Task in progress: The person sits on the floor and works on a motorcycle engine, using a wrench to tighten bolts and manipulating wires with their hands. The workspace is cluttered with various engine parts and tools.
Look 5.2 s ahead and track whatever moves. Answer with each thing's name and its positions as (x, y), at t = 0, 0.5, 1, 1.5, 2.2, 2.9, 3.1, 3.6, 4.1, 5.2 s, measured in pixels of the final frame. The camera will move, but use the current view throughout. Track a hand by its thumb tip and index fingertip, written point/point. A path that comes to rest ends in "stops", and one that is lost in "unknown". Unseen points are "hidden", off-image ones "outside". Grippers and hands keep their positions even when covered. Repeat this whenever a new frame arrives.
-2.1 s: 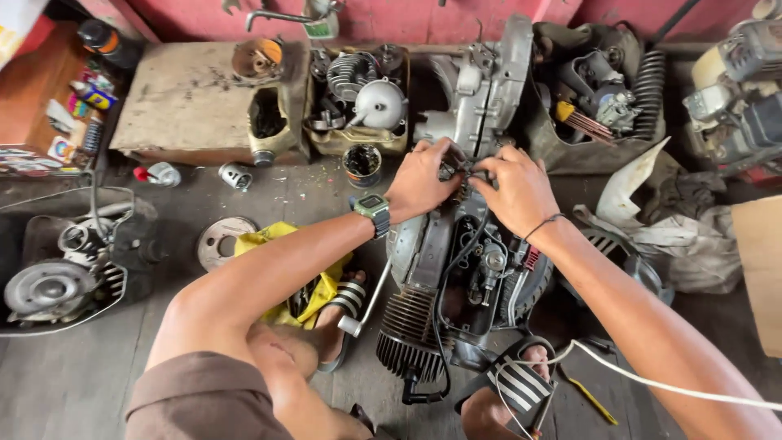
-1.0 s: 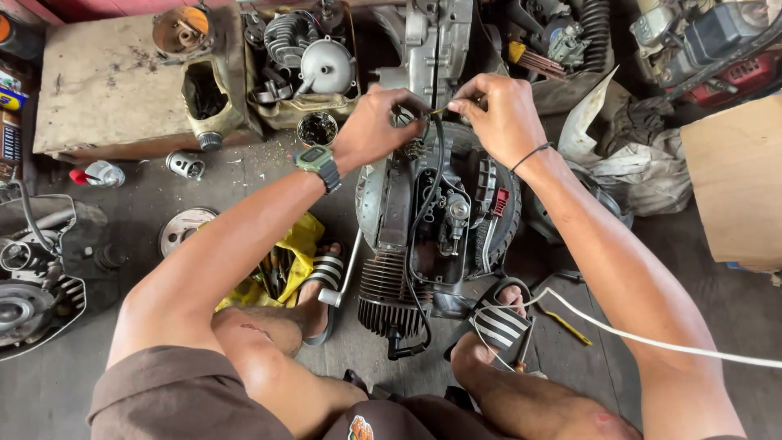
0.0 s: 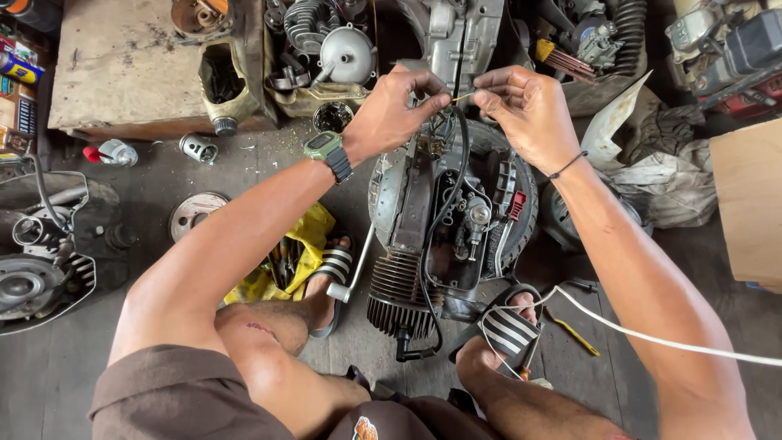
short yellow wire with black sleeve: (462, 98) (497, 96) (504, 110) (513, 103) (496, 210) (481, 348) (460, 390) (451, 421) (444, 350) (439, 307)
green engine wire bundle: (442, 110) (440, 108) (445, 110) (448, 98) (434, 114) (411, 138) stops
left hand: (449, 104)/(441, 103) (431, 121)/(429, 92) (440, 121)/(438, 111) (422, 87)/(420, 81) (480, 217)/(480, 150) (442, 387)/(429, 359) outside/(423, 423) outside (401, 417)/(405, 429) (352, 326)/(365, 327)
right hand: (474, 101)/(476, 85) (510, 91)/(515, 94) (515, 106)/(519, 110) (526, 102)/(529, 104) (492, 195)/(492, 180) (482, 323)/(482, 306) (473, 379)/(470, 356) (477, 384)/(467, 375) (467, 326)/(462, 320) (436, 318)/(434, 324)

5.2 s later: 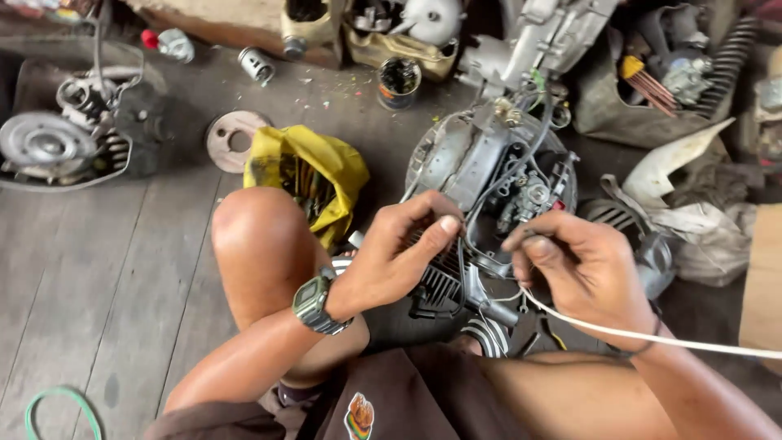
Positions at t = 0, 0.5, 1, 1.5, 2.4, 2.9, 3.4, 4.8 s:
short yellow wire with black sleeve: (528, 236) (509, 215) (504, 216) (511, 205) (479, 219) (477, 222) (473, 224) (487, 217)
left hand: (451, 225)/(458, 232) (450, 200)/(467, 200) (455, 205)/(474, 210) (450, 199)/(473, 214) (462, 211)/(468, 237) (457, 220)/(463, 228) (463, 229)/(460, 230) (444, 212)/(452, 220)
right hand: (527, 242)/(513, 252) (507, 217)/(489, 224) (502, 218)/(486, 230) (510, 206)/(492, 209) (483, 219)/(476, 210) (477, 226)/(479, 217) (472, 229)/(470, 220) (488, 217)/(477, 212)

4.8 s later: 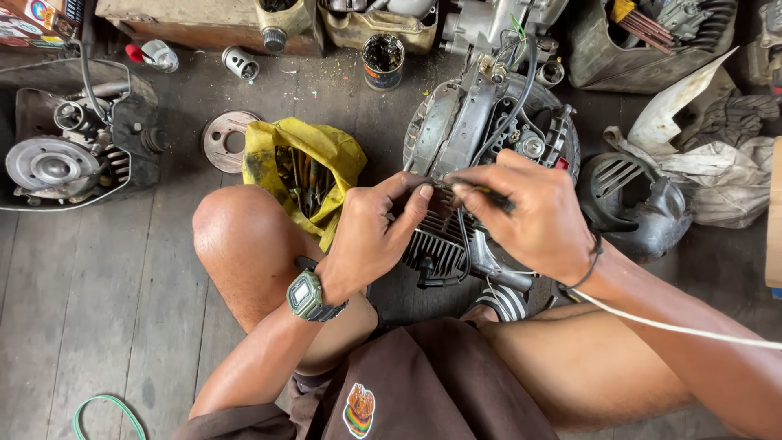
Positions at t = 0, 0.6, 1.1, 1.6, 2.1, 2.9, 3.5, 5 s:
short yellow wire with black sleeve: (464, 187) (461, 185) (457, 183) (441, 190) (405, 194) (397, 202) (394, 202) (416, 178)
left hand: (422, 187)/(432, 195) (426, 180)/(447, 200) (429, 183)/(449, 210) (408, 212)/(403, 195) (377, 217)/(377, 201) (373, 212)/(371, 201) (371, 203)/(370, 190) (382, 201)/(379, 182)
right hand: (465, 187)/(454, 183) (471, 183)/(458, 180) (461, 187)/(457, 182) (438, 203)/(439, 189) (410, 203)/(416, 191) (409, 214)/(405, 205) (406, 202)/(402, 200) (428, 191)/(421, 176)

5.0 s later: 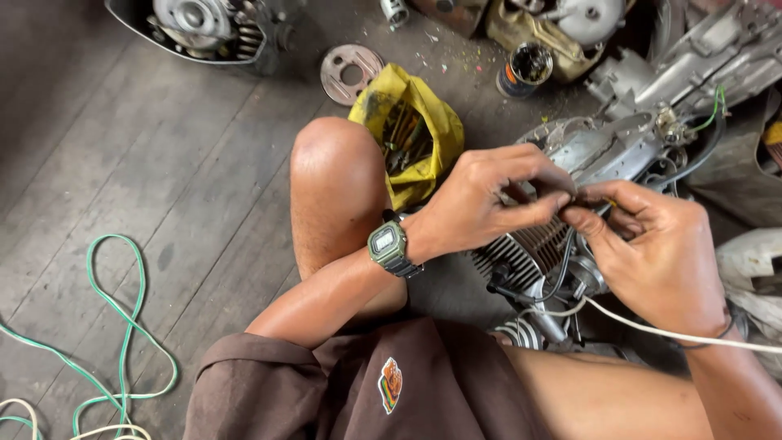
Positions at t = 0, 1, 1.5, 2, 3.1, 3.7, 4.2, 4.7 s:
short yellow wire with black sleeve: (589, 203) (590, 222) (575, 229) (552, 242) (563, 239) (568, 234) (579, 234) (569, 242)
left hand: (555, 206)/(565, 188) (553, 224)/(565, 209) (545, 235)/(554, 223) (532, 239)/(537, 230) (545, 238)/(549, 223) (556, 222)/(558, 224) (575, 234)/(574, 232) (543, 240)/(547, 229)
right hand: (578, 221)/(579, 205) (573, 236)/(560, 228) (564, 246)/(554, 238) (547, 252)/(539, 251) (554, 252)/(548, 242) (557, 236)/(540, 254) (569, 235)/(548, 253) (564, 259)/(552, 262)

